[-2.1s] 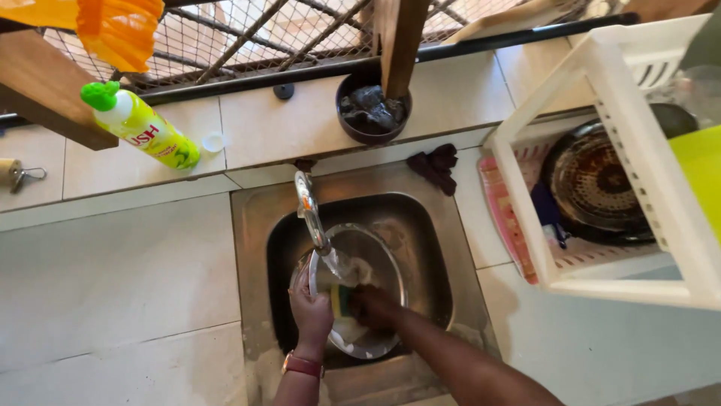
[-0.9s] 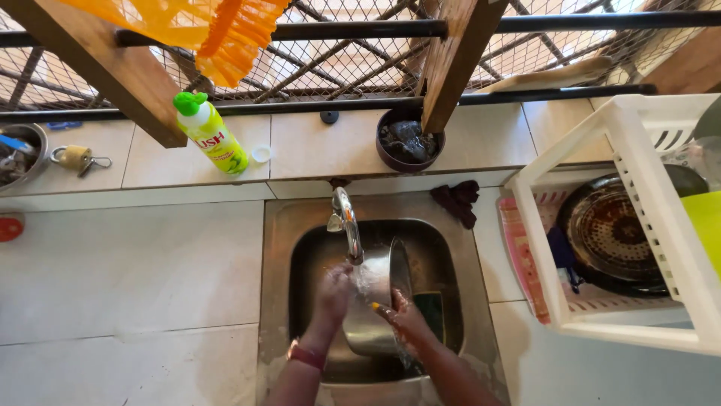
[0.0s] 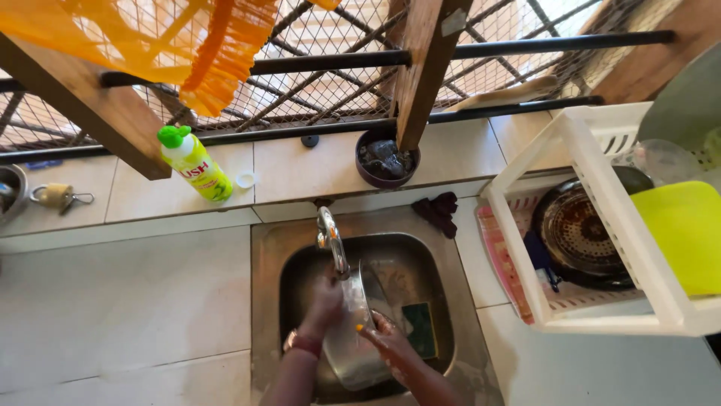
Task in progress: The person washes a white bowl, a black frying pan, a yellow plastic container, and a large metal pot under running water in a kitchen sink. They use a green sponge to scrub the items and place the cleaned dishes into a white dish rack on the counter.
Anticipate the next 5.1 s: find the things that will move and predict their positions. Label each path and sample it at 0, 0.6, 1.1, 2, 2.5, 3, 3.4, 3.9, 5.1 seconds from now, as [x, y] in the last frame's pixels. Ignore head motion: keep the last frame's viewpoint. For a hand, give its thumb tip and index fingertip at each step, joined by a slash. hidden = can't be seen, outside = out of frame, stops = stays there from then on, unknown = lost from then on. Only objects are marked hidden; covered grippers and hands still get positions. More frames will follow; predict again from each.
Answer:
straight-sided metal pot: [358, 325] [345, 310] [364, 330] [342, 337] [336, 337] [345, 332] [354, 327] [353, 313] [375, 331]
left hand: [343, 273]/[344, 269] [315, 357]/[330, 343] [291, 330]/[317, 319] [307, 367]/[279, 359] [317, 378]/[265, 353] [318, 348]/[282, 327] [317, 335]/[288, 313] [344, 321]/[306, 320] [314, 309]/[333, 311]
right hand: [358, 327]/[355, 314] [356, 342]/[359, 318] [427, 330]/[424, 322] [320, 308]/[323, 316] [332, 300]/[336, 297] [359, 381]/[368, 387] [366, 340]/[369, 346] [365, 320]/[363, 306] [380, 375]/[398, 367]

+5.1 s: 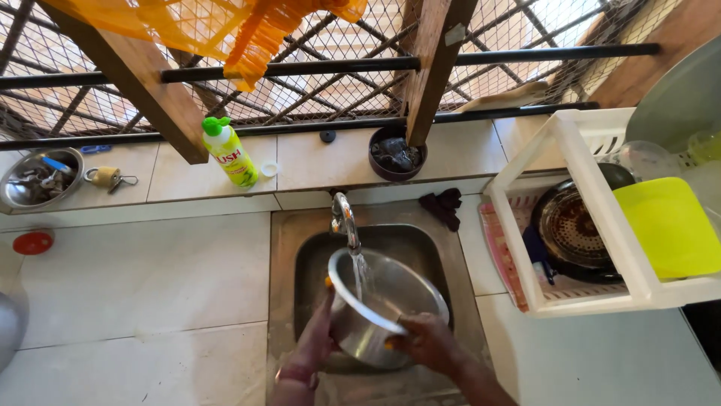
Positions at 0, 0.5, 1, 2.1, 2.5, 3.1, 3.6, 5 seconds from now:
straight-sided metal pot: [383, 307] [357, 309] [362, 302] [373, 291] [383, 300] [401, 319] [399, 326] [365, 334]
rounded metal bowl with wide rim: [10, 327] [10, 327] [10, 327] [10, 327] [10, 327] [10, 327] outside outside
left hand: [329, 284]/[344, 291] [333, 336]/[293, 313] [335, 320]/[297, 300] [372, 292]/[358, 268] [343, 269]/[338, 257] [93, 366]/[39, 360] outside outside
right hand: [387, 344]/[402, 338] [416, 364]/[388, 362] [355, 340]/[362, 340] [396, 319]/[385, 292] [419, 323]/[401, 300] [403, 348]/[411, 337] [425, 359]/[427, 346] [396, 366]/[403, 347]

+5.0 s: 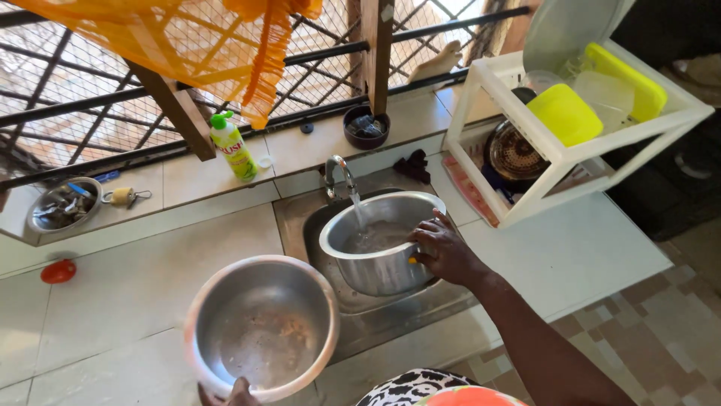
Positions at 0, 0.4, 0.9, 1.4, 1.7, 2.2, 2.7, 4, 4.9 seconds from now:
straight-sided metal pot: [381, 242] [409, 224] [404, 181] [373, 168] [362, 159] [388, 131] [596, 31] [563, 78] [563, 78]
rounded metal bowl with wide rim: [263, 327] [336, 268] [393, 261] [406, 249] [407, 243] [389, 233] [401, 209] [385, 199] [384, 224]
left hand: [252, 365]/[207, 361] [296, 300]/[274, 271] [359, 255]/[351, 242] [361, 251]/[361, 253] [350, 256]/[347, 255] [367, 243]/[354, 227] [373, 237]/[360, 208] [379, 239]/[375, 203] [332, 285]/[351, 272]
right hand: [410, 259]/[412, 243] [440, 223]/[435, 203] [465, 154]/[459, 141] [437, 132]/[434, 135] [434, 136]/[428, 139] [470, 136]/[464, 147] [646, 83]/[640, 77] [411, 201]/[399, 208] [419, 248]/[417, 247]

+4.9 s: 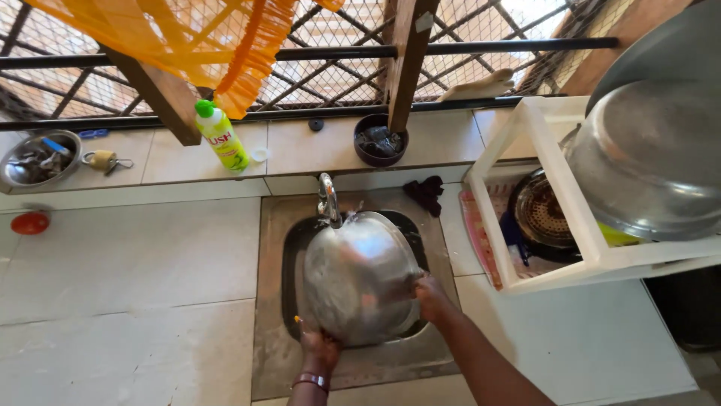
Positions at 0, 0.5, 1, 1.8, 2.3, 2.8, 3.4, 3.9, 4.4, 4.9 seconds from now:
rounded metal bowl with wide rim: [360, 279] [379, 299] [343, 290] [335, 286] [342, 290] [345, 278] [352, 277] [334, 272] [359, 267] [375, 274]
left hand: [297, 315]/[324, 301] [324, 252]/[321, 259] [309, 305]/[291, 273] [301, 302]/[288, 267] [315, 288]/[302, 258] [316, 269]/[306, 245] [323, 258]/[314, 235] [346, 269]/[353, 246] [333, 324]/[318, 307] [315, 292]/[335, 281]
right hand: [404, 295]/[403, 291] [425, 295]/[408, 292] [389, 344]/[365, 331] [335, 274]/[341, 276] [369, 308]/[363, 293] [341, 315]/[340, 324] [333, 315]/[330, 311] [373, 256]/[354, 262] [358, 296]/[361, 280] [424, 308]/[430, 304]

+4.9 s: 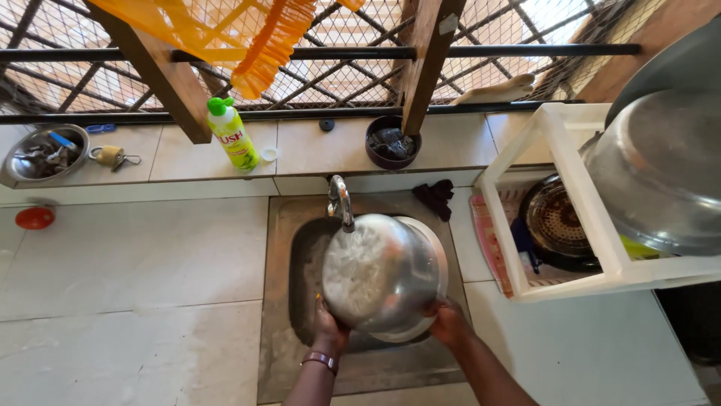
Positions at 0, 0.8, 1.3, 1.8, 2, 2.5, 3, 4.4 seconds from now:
rounded metal bowl with wide rim: [381, 276] [362, 296] [341, 289] [352, 290] [354, 288] [374, 290] [367, 282] [476, 228]
left hand: [320, 293]/[340, 282] [323, 298]/[313, 277] [311, 302]/[295, 270] [319, 295]/[306, 266] [321, 296]/[310, 267] [338, 280]/[334, 252] [376, 257]/[370, 239] [269, 396]/[234, 349]
right hand: [430, 312]/[436, 308] [389, 363]/[379, 358] [340, 250]/[339, 250] [349, 323]/[349, 328] [341, 335]/[337, 336] [367, 325]/[373, 329] [389, 291]/[384, 278] [520, 309]/[530, 306]

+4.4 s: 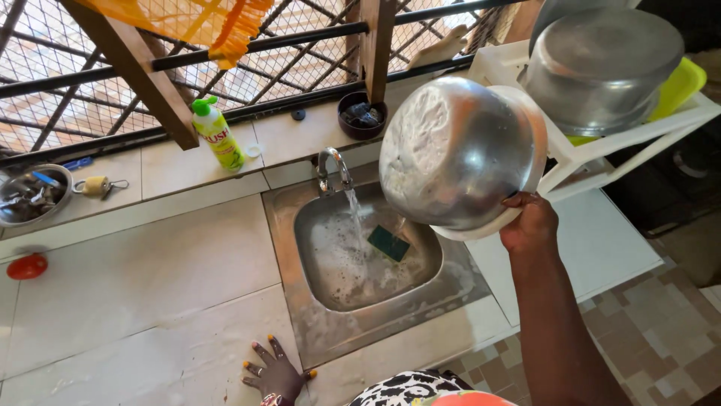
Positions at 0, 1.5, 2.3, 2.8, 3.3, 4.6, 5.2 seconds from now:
rounded metal bowl with wide rim: [460, 156] [453, 168] [463, 172] [635, 24] [612, 46] hidden hidden
green and yellow sponge: [389, 242] [389, 242] [389, 242] [389, 242] [389, 242] [357, 263] [369, 256]
right hand: [511, 208]/[518, 203] [531, 188]/[516, 174] [557, 173]/[534, 174] outside/[697, 42] [657, 48]/[658, 44] [368, 259]/[362, 266] [366, 245]/[361, 247]

